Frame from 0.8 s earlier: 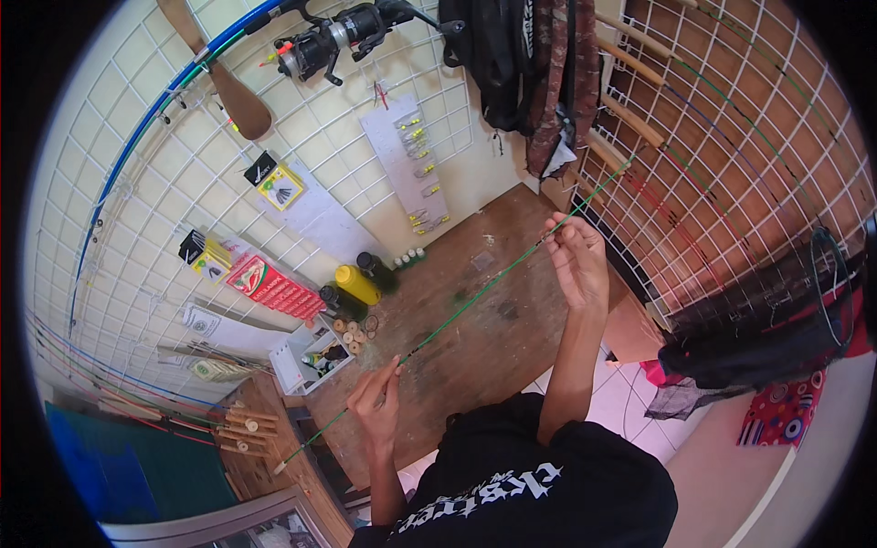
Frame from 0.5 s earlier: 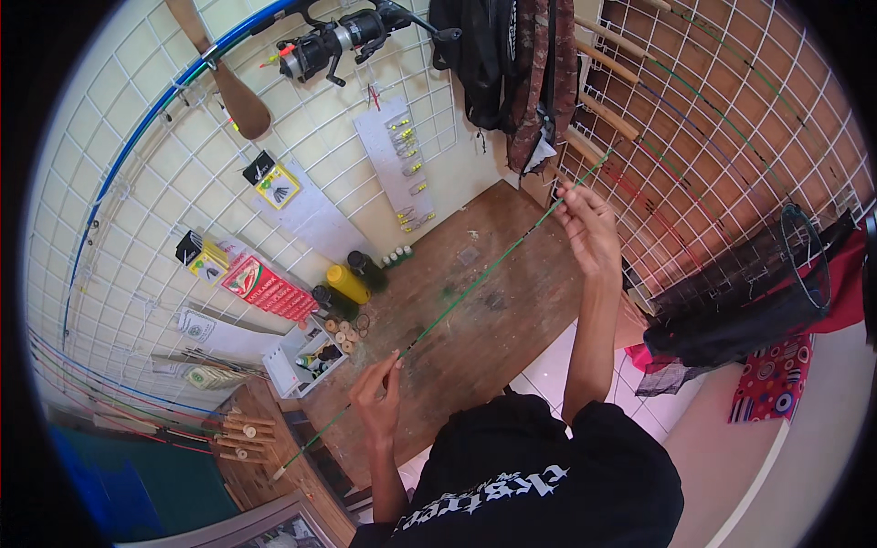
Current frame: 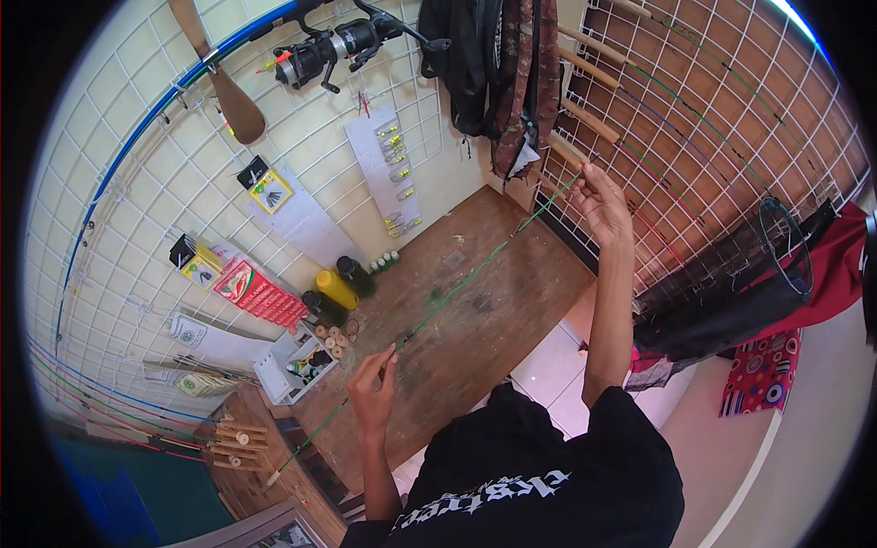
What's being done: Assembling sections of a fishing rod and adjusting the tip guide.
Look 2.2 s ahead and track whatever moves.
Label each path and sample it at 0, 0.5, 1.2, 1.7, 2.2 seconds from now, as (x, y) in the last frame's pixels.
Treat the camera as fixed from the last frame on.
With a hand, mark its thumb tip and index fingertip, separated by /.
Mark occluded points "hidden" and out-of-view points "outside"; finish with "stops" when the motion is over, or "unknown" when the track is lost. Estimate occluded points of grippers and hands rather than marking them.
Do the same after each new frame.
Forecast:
thin green fishing rod: (430, 315) (468, 284) (492, 249) stops
left hand: (392, 360)/(391, 348) (487, 248)/(481, 229) (558, 183)/(550, 172) (551, 182)/(546, 178) (549, 179)/(546, 177)
right hand: (589, 168)/(581, 161) (563, 174)/(560, 167) (559, 179)/(559, 171) (561, 175)/(559, 165) (557, 175)/(570, 163)

